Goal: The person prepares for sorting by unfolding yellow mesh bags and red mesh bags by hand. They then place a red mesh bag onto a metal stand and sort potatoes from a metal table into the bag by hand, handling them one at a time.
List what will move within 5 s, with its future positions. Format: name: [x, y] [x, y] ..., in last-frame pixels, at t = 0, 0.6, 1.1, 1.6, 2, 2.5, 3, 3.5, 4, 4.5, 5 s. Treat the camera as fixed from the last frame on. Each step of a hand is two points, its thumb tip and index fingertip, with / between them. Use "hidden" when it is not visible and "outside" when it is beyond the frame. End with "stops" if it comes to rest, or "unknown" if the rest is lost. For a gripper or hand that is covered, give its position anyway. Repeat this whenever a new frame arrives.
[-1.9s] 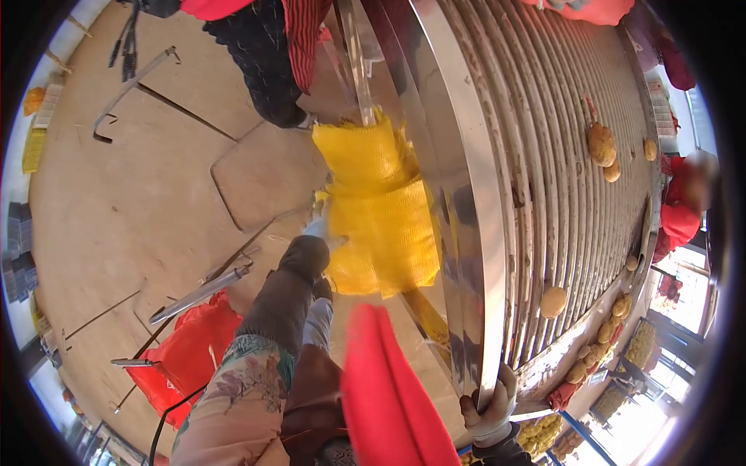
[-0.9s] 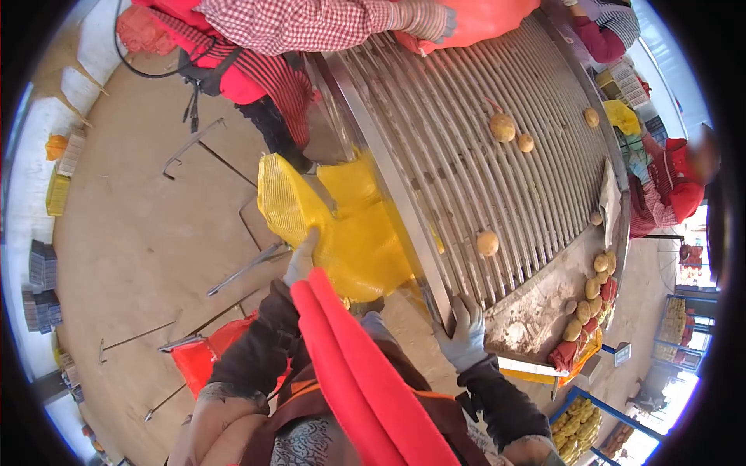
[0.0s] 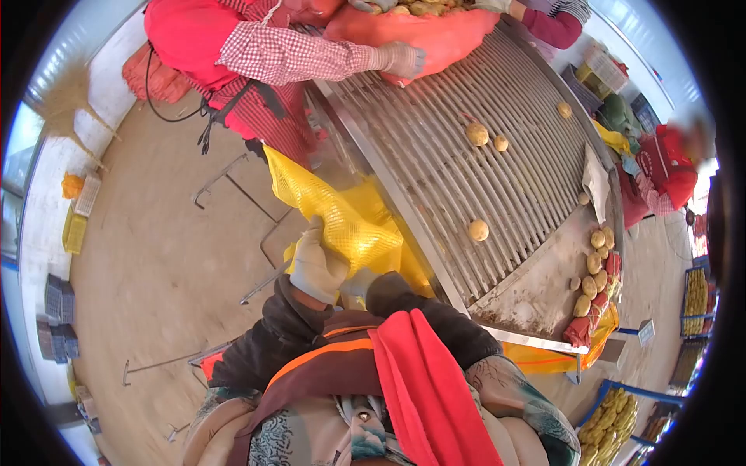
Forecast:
yellow mesh bag: [332, 216] [344, 263] [371, 278] [375, 265] [379, 253] [384, 234] [318, 216] [293, 208] [265, 206] [242, 206] [265, 202]
left hand: [315, 215]/[332, 208] [336, 253]/[331, 222] [393, 258]/[392, 256] [392, 169]/[392, 169] [397, 61]/[400, 63] [349, 215]/[363, 213] [285, 184]/[297, 183] [267, 190]/[275, 182] [243, 231]/[244, 224] [247, 222]/[236, 199] [222, 241]/[222, 231]
right hand: [332, 291]/[339, 269] [412, 262]/[405, 265] [421, 286]/[420, 281] [465, 310]/[469, 293] [467, 309]/[471, 293] [428, 298]/[439, 272] [346, 206]/[344, 201] [311, 195]/[315, 193] [298, 192]/[292, 181] [260, 205]/[269, 199] [323, 191]/[321, 184]

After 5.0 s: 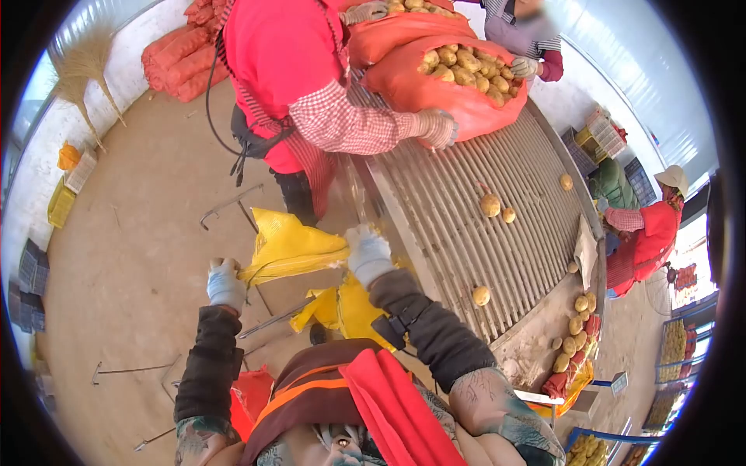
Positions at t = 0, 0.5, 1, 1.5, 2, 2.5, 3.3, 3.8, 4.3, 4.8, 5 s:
yellow mesh bag: [291, 247] [306, 266] [251, 243] [245, 225] [241, 224] [256, 233] [240, 237] [235, 234] [242, 232] [248, 246] [252, 249]
left hand: [236, 275]/[238, 265] [263, 280]/[267, 270] [220, 250]/[220, 245] [223, 233]/[222, 234] [210, 224]/[211, 226] [222, 237]/[223, 239] [214, 243]/[209, 236] [220, 272]/[224, 254] [233, 280]/[230, 257] [236, 316]/[235, 274] [245, 326]/[241, 279]
right hand: [351, 246]/[349, 239] [342, 239]/[335, 227] [276, 219]/[277, 217] [275, 199]/[274, 197] [276, 201]/[273, 197] [290, 211]/[287, 210] [264, 241]/[266, 241] [271, 261]/[270, 248] [282, 254]/[276, 245] [291, 281]/[281, 261] [302, 294]/[283, 267]

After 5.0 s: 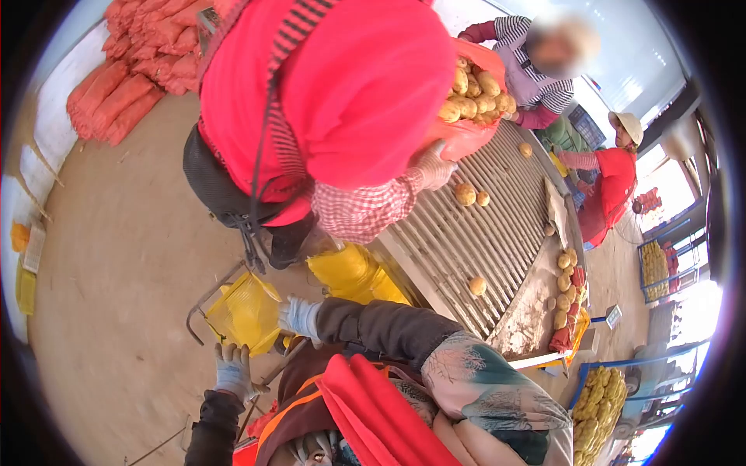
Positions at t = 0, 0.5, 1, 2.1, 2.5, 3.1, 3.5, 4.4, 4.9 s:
left hand: [268, 392]/[244, 346] [262, 378]/[244, 347] [262, 381]/[240, 345] [259, 372]/[250, 356] [255, 366]/[251, 359] [260, 374]/[247, 353] [260, 373]/[247, 353] [249, 358]/[248, 346] [252, 358]/[246, 346]
right hand: [314, 342]/[285, 322] [286, 324]/[278, 318] [283, 322]/[277, 314] [303, 324]/[273, 307] [293, 316]/[282, 312] [297, 313]/[276, 302] [300, 322]/[280, 306] [289, 305]/[282, 301] [290, 308]/[284, 304]

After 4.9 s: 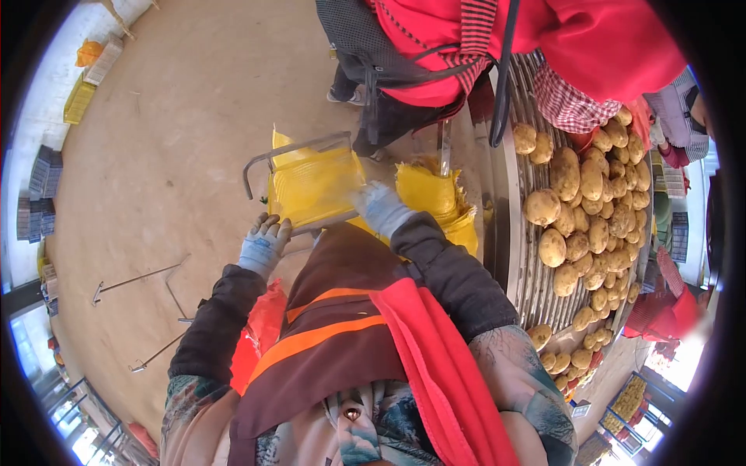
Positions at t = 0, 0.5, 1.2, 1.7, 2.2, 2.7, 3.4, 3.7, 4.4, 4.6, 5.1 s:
yellow mesh bag: [315, 186] [313, 191] [311, 192] [312, 195] [311, 194] [310, 187] [310, 201] [308, 190] [324, 193] stops
left hand: [285, 238]/[286, 222] [284, 245]/[283, 234] [285, 245]/[282, 233] [284, 246]/[280, 232] [274, 249]/[280, 231] [268, 251]/[282, 232] [234, 253]/[260, 240] [235, 253]/[244, 220] [421, 301]/[443, 283] [493, 343]/[518, 330] [520, 349]/[538, 334]
right hand: [359, 204]/[354, 197] [358, 214]/[358, 211] [358, 214]/[355, 210] [358, 214]/[355, 211] [358, 215]/[355, 212] [358, 214]/[355, 209] [358, 227]/[355, 221] [357, 219]/[353, 212] [497, 347]/[518, 343] [507, 371]/[523, 367] [512, 382]/[524, 376]

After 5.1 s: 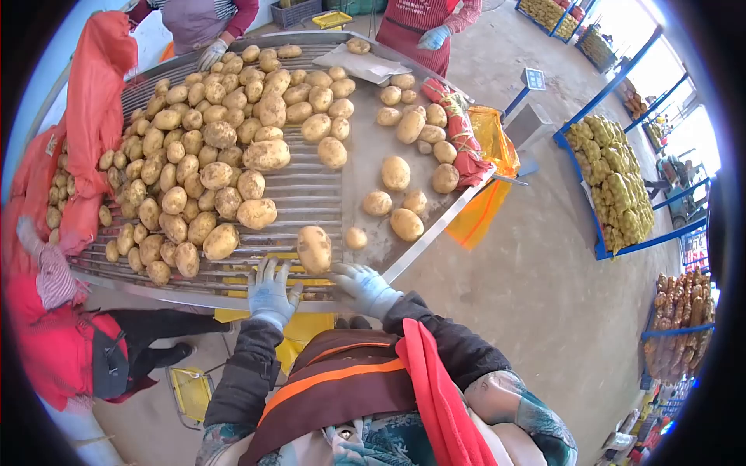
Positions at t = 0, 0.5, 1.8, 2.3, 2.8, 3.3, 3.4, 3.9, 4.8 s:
yellow mesh bag: [192, 394] [192, 394] [192, 394] [192, 394] [192, 394] [192, 394] [192, 394] [192, 394] [222, 388]
metal stand for yellow bag: [196, 390] [196, 390] [196, 390] [196, 390] [196, 390] [196, 390] [196, 390] [209, 404] [233, 398]
small round potato: [356, 238] [356, 238] [318, 255] [318, 307] hidden hidden hidden hidden hidden
large oblong potato: [314, 249] [326, 244] [371, 209] stops
left hand: [298, 287]/[286, 262] [337, 273]/[314, 241] [291, 254]/[309, 237] [301, 309]/[314, 298] [310, 318]/[316, 307] [263, 356]/[251, 354] [257, 372]/[242, 375] [221, 398]/[207, 396] [258, 392]/[259, 395]
right hand: [341, 294]/[336, 277] [427, 158]/[425, 150] [356, 93]/[338, 71] unknown

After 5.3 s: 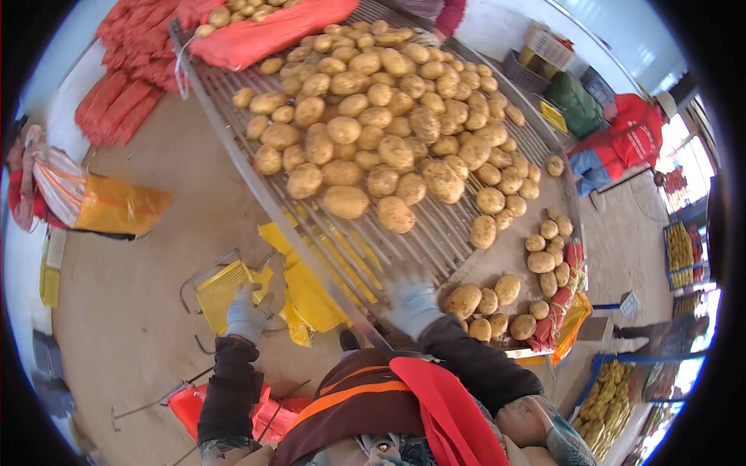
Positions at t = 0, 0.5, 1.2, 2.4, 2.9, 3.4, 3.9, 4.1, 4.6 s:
red mesh bag: [239, 410] [239, 410] [239, 410] [239, 410] [239, 410] [239, 410] [239, 410] [211, 439] [214, 443]
metal stand for red bag: [233, 405] [233, 405] [233, 405] [233, 405] [233, 405] [233, 405] [233, 405] [199, 440] [204, 445]
small round potato: hidden hidden hidden [416, 278] [408, 269] [362, 329] [208, 424] hidden hidden
left hand: [270, 304]/[258, 291] [313, 155]/[307, 123] [369, 203]/[375, 181] [401, 254]/[423, 258] [379, 251]/[406, 247] [347, 310]/[356, 290] [215, 453]/outside [240, 456]/[248, 461] [255, 460]/[259, 460]
right hand: [381, 306]/[386, 279] [418, 156]/[421, 132] [391, 160]/[387, 140] [485, 247]/[487, 234] [453, 210]/[453, 208] [419, 264]/[412, 257] [379, 281]/[375, 271] [362, 311]/[355, 293] [360, 321]/[354, 302]

